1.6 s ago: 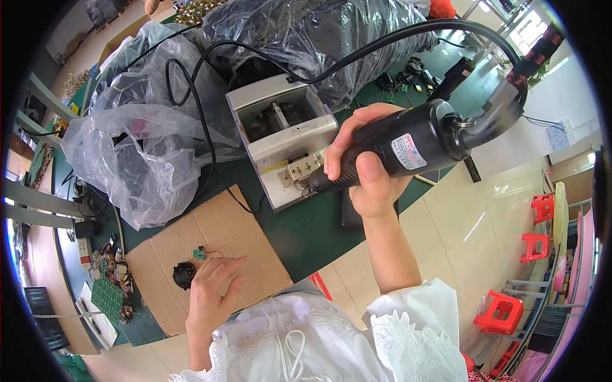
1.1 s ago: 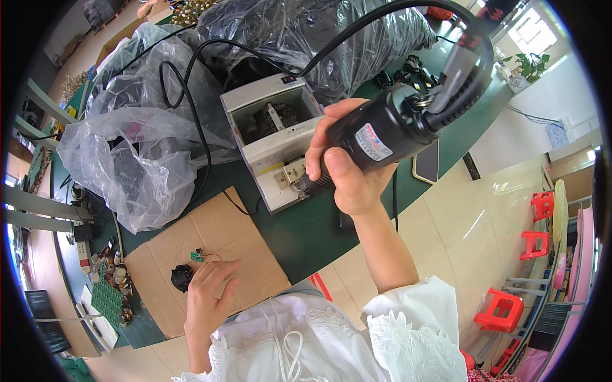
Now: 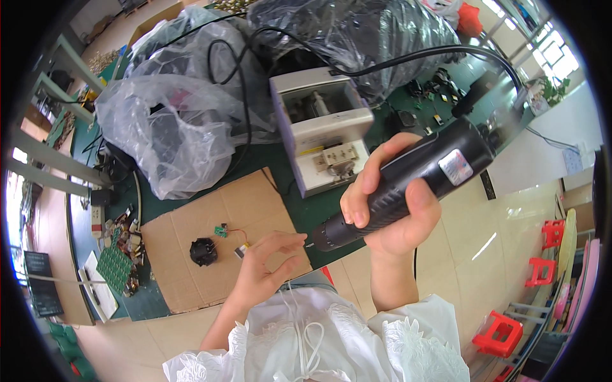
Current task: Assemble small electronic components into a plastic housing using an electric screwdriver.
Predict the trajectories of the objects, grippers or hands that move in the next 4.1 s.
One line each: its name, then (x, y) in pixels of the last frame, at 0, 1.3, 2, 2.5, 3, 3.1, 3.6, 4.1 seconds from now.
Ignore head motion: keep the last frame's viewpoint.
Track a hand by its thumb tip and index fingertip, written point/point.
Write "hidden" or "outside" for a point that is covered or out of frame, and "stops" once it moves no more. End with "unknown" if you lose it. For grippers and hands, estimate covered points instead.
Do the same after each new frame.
black electric screwdriver: (411, 181) (288, 195) (255, 216) (312, 218) (238, 261) (233, 267) (215, 258) (247, 211)
black and red bungee cord with hooks: (511, 35) (511, 35) hidden hidden hidden hidden outside outside
left hand: (296, 259)/(302, 238) (209, 249)/(184, 225) (323, 75)/(331, 38) (472, 111)/(460, 74) (304, 190)/(331, 157) (300, 179)/(330, 143) (244, 251)/(251, 257) (267, 146)/(273, 162)
right hand: (422, 185)/(385, 142) (260, 196)/(274, 169) (254, 215)/(274, 142) unknown

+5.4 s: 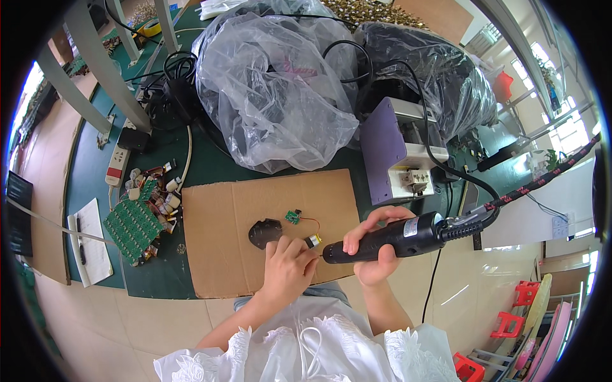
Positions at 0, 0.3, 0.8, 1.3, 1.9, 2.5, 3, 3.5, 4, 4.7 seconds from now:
black electric screwdriver: (392, 239) (385, 242) (395, 236) (438, 224) (455, 193) (492, 194) (522, 195) stops
left hand: (314, 261)/(315, 257) (315, 261)/(315, 257) (315, 262)/(317, 255) (340, 272)/(344, 250) (332, 227)/(338, 210) unknown
right hand: (387, 250)/(389, 209) (379, 253)/(383, 213) (382, 246)/(384, 206) (420, 203)/(434, 178) (446, 176)/(450, 151) unknown

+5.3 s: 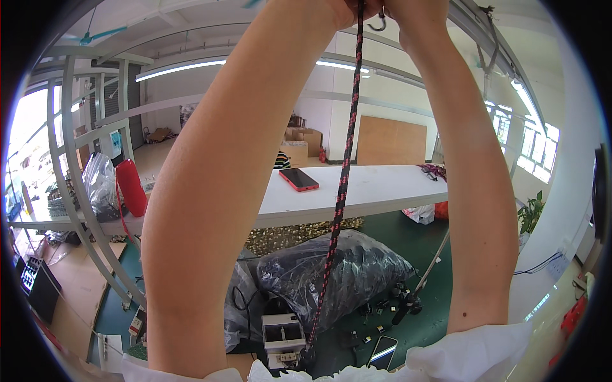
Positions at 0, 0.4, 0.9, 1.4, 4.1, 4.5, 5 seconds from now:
black electric screwdriver: (306, 361) (306, 361) (306, 361) (306, 361) hidden outside outside
black and red bungee cord with hooks: (347, 158) (352, 160) (327, 150) (251, 149) (377, 308) (337, 377) (309, 338)
left hand: outside outside outside outside (287, 356)/(299, 349) outside/(293, 380) outside/(199, 374)
right hand: outside outside outside outside (279, 375)/(280, 360) (269, 366)/(275, 354) outside/(275, 376)

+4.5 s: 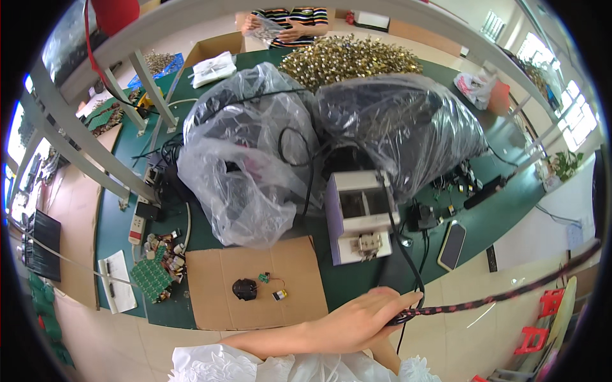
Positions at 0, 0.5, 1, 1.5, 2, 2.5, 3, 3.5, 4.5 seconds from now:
black electric screwdriver: (397, 317) (334, 340) (284, 330) (297, 305) (299, 308) (311, 344) (324, 326) (301, 308) (300, 312)
black and red bungee cord with hooks: (512, 293) (409, 297) stops
left hand: (395, 329)/(414, 293) (256, 318)/(245, 304) (251, 314)/(253, 309) (256, 315)/(258, 311) (284, 310)/(284, 303) (285, 309)/(285, 299) (288, 305)/(287, 298) stops
right hand: (357, 265)/(364, 243) (354, 300)/(365, 282) (326, 299)/(323, 264) (332, 306)/(329, 267) (331, 312)/(324, 267) (320, 347)/(326, 318) (363, 324)/(350, 281) (335, 303)/(330, 267) (338, 308)/(330, 271)

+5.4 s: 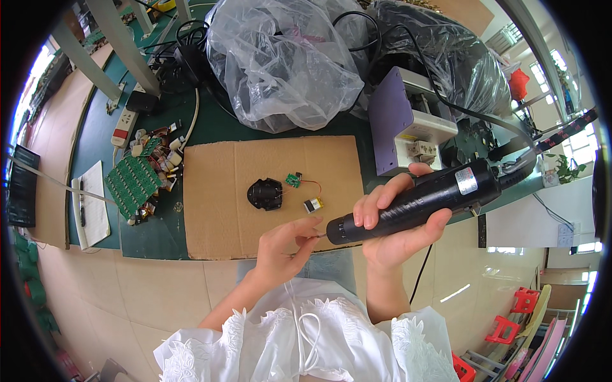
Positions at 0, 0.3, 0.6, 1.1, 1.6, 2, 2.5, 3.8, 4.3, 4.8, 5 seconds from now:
black electric screwdriver: (421, 201) (420, 201) (419, 204) (415, 207) (416, 199) (345, 143) (314, 132) (296, 125) (287, 126) stops
left hand: (313, 238)/(317, 221) (312, 238)/(318, 217) (310, 244)/(324, 214) (316, 245)/(319, 207) (301, 237)/(304, 206) (260, 209)/(264, 193) (265, 209)/(266, 195) stops
right hand: (459, 216)/(413, 162) (461, 216)/(413, 162) (452, 228)/(405, 164) (440, 236)/(394, 168) (444, 224)/(397, 159) (339, 154)/(338, 105) (305, 143)/(311, 102) (269, 143)/(283, 111) (273, 156)/(264, 110) (271, 164)/(261, 130) (273, 158)/(261, 110)

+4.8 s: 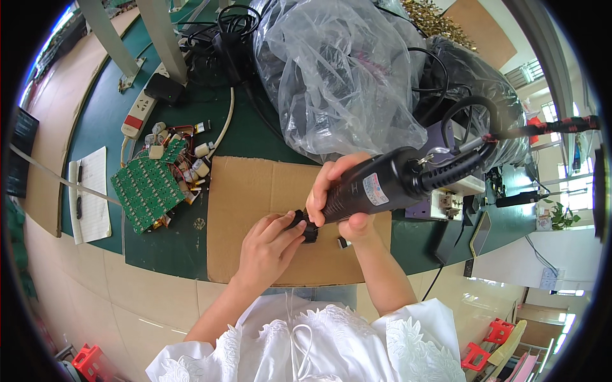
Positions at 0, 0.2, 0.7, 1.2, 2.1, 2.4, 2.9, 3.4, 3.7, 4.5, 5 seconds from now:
black electric screwdriver: (368, 187) (370, 188) (459, 217) (471, 234) (506, 232) (505, 228) (508, 226) (502, 248) (502, 253) (500, 253) (491, 256)
round black plastic housing: (302, 226) (303, 226) (337, 223) (332, 227) (326, 225) (325, 224) (324, 223) (344, 228) stops
left hand: (299, 239)/(301, 224) (299, 237)/(303, 223) (332, 241)/(334, 224) (315, 236)/(328, 224) (309, 235)/(320, 222) (307, 235)/(319, 221) (306, 234)/(317, 221) (343, 240)/(360, 225) (415, 238)/(422, 226) (408, 232)/(411, 230) (404, 234)/(406, 234)
right hand: (349, 224)/(330, 171) (358, 222)/(335, 150) (479, 238)/(461, 178) (481, 240)/(475, 207) (519, 236)/(515, 211) (515, 232)/(511, 205) (515, 223)/(510, 200) (504, 246)/(506, 226) (508, 255)/(504, 231) (499, 258)/(496, 231) (489, 262)/(490, 233)

